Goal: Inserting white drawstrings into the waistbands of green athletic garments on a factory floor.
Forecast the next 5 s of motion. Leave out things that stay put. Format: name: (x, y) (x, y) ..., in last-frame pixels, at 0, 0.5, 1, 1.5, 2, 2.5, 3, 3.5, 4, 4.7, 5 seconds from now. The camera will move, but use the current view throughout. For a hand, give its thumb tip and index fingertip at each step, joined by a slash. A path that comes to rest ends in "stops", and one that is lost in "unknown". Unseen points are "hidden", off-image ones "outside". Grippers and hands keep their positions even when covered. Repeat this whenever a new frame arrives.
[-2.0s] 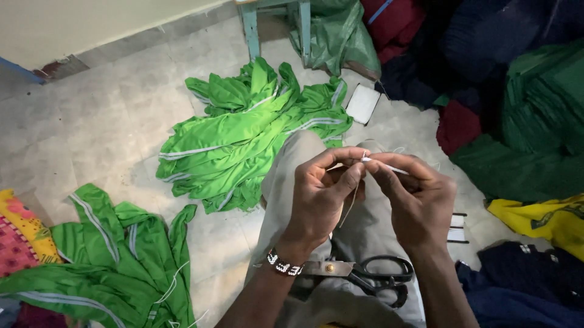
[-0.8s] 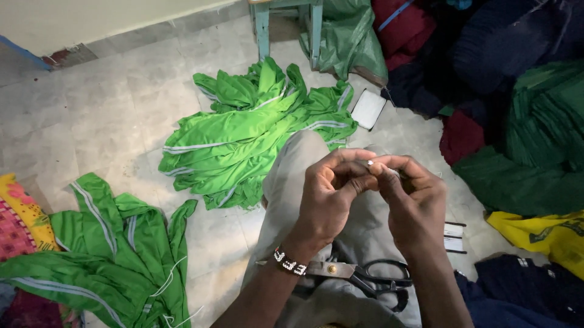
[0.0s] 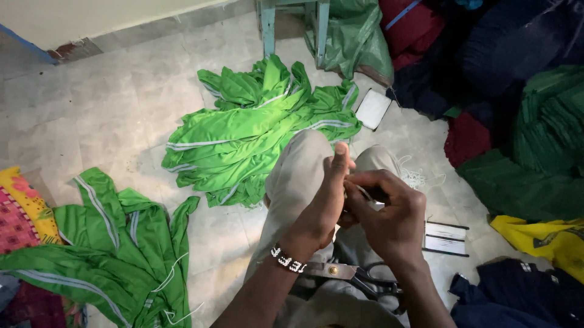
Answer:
white drawstring: (377, 168) (382, 170) (385, 166) (384, 167) (381, 165) (376, 171) (372, 173) (368, 175) (365, 178) (400, 144) (396, 169)
long metal threading needle: (363, 191) (387, 167) (380, 176) (378, 175) (375, 173) (371, 174) (364, 174) (358, 174) (352, 172) (364, 174) (380, 169)
left hand: (335, 144)/(353, 165) (373, 173)/(376, 183) (375, 175)/(380, 190) (375, 174)/(377, 188) (373, 174)/(375, 186) (375, 179)/(374, 180) (362, 187)/(364, 177) (367, 180)/(358, 171) (365, 180)/(359, 174) (335, 174)/(339, 169) (319, 169)/(322, 160)
right hand: (346, 186)/(349, 181) (400, 167)/(395, 166) (390, 170)/(383, 173) (391, 167)/(382, 170) (385, 167)/(382, 168) (379, 174)/(379, 170) (367, 180)/(366, 181) (375, 177)/(372, 177) (365, 180)/(366, 180) (448, 133)/(459, 123) (336, 167)/(335, 170)

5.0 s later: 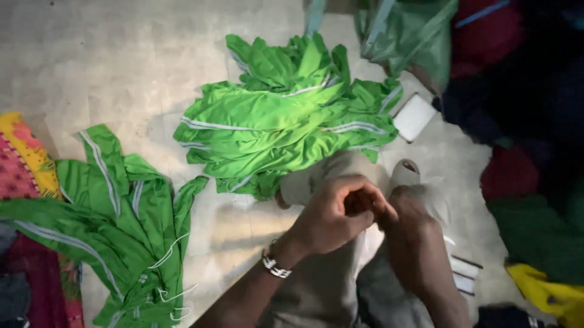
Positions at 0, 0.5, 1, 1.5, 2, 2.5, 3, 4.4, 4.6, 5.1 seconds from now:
green shorts with white side stripes: (251, 115) (251, 115) (276, 86) (446, 179) (446, 221) (488, 242) (488, 249) (471, 313) (481, 319) (455, 308)
white drawstring: (446, 224) (421, 224) (445, 230) (462, 260) (508, 274) hidden hidden hidden hidden hidden
long metal threading needle: (426, 216) (429, 199) (497, 183) (537, 201) (529, 223) outside outside outside outside (553, 269)
left hand: (368, 214)/(375, 206) (236, 138)/(232, 117) (266, 63)/(264, 64) (433, 76)/(440, 86) (498, 131)/(479, 134) (439, 218)/(480, 209) (441, 183)/(481, 155) outside (531, 295)/outside (501, 300)/(558, 264)
right hand: (384, 212)/(381, 213) (483, 200)/(470, 215) (531, 207)/(527, 219) (474, 238)/(512, 242) (475, 258)/(520, 246) (579, 253)/outside outside (557, 251)/outside outside/(580, 267) outside

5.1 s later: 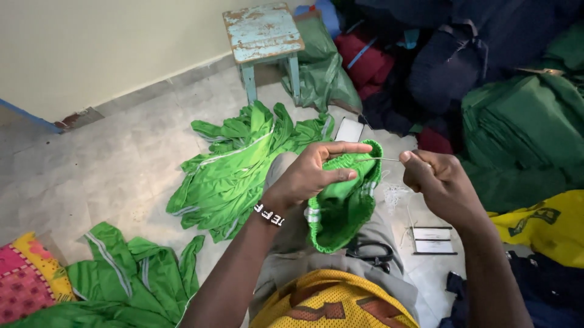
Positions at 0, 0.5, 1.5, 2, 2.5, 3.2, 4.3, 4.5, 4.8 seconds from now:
green shorts with white side stripes: (345, 200) (350, 214) (354, 219) (360, 201) (346, 204) (357, 198) (365, 200) (363, 193) (363, 203)
left hand: (353, 180)/(370, 152) (365, 186)/(379, 163) (355, 186)/(358, 179) (335, 182)/(351, 171) (367, 179)/(355, 163) (355, 176)/(352, 171) (356, 175)/(361, 162) (333, 185)/(348, 172) (362, 178)/(359, 181)
right hand: (406, 157)/(418, 187) (375, 173)/(384, 162) (362, 183)/(367, 181) (392, 175)/(392, 177) (373, 152)/(362, 167) (368, 174)/(372, 162) (363, 168)/(368, 158) (383, 160)/(388, 160) (379, 165)/(385, 171)

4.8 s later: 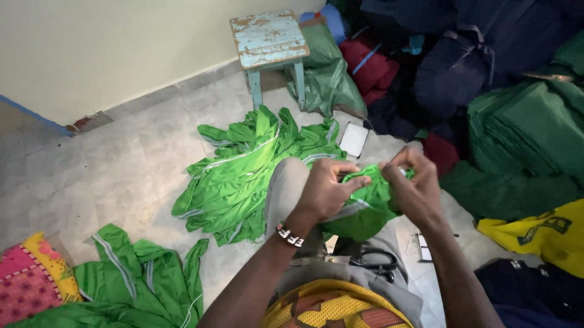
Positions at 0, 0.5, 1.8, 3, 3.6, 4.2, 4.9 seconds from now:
green shorts with white side stripes: (367, 202) (369, 205) (371, 200) (372, 192) (370, 194) (370, 200) (358, 192)
left hand: (366, 177)/(363, 180) (380, 174)/(374, 180) (375, 164)/(377, 159) (353, 175)/(364, 166) (357, 173)/(353, 177) (382, 168)/(353, 159) (364, 166)/(351, 178)
right hand: (383, 164)/(389, 171) (440, 153)/(397, 179) (368, 164)/(373, 139) (396, 151)/(401, 154) (391, 156)/(396, 158) (408, 137)/(369, 154) (384, 179)/(387, 166)

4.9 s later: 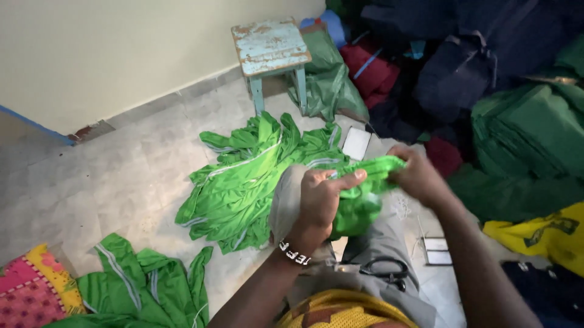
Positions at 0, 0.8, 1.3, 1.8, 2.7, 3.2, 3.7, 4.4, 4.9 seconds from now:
green shorts with white side stripes: (360, 196) (376, 187) (374, 177) (384, 174) (375, 193) (381, 203) (379, 206) (370, 167) (369, 193)
white drawstring: hidden (367, 196) (354, 187) (375, 198) (351, 203) (359, 210) (353, 212) (366, 221) (374, 225)
left hand: (366, 170)/(353, 181) (366, 162)/(363, 160) (347, 164)/(359, 147) (352, 173)/(360, 145) (356, 184)/(369, 173) (384, 168)/(381, 175) (376, 174)/(377, 177) (369, 145)/(380, 134) (391, 151)/(393, 166)
right hand: (386, 182)/(389, 169) (385, 150)/(394, 146) (401, 142)/(401, 145) (401, 144)/(406, 142) (390, 164)/(397, 169) (400, 166)/(414, 176) (404, 172)/(416, 181) (376, 160)/(367, 153) (386, 165)/(377, 149)

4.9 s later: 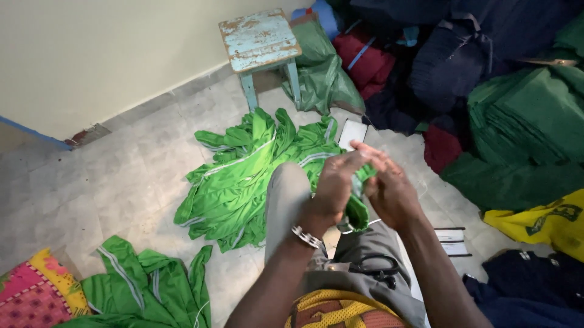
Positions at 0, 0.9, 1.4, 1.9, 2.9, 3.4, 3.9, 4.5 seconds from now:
green shorts with white side stripes: (357, 193) (359, 185) (358, 202) (304, 189) (345, 185) (322, 164) (336, 195) (361, 198)
white drawstring: (363, 225) (372, 223) (397, 175) (338, 219) (324, 201) (328, 181) (317, 199) (342, 213)
left hand: (376, 151)/(379, 166) (371, 191)/(358, 198) (357, 194)/(342, 211) (293, 158)/(284, 164) (304, 162)/(301, 162) (297, 122)/(291, 132) (274, 138)/(277, 138) (331, 151)/(332, 159)
right hand: (374, 165)/(364, 149) (397, 142)/(390, 149) (462, 133)/(460, 135) (453, 170)/(445, 172) (386, 169)/(404, 162) (351, 155)/(359, 159) (380, 249)/(384, 236) (444, 189)/(444, 186)

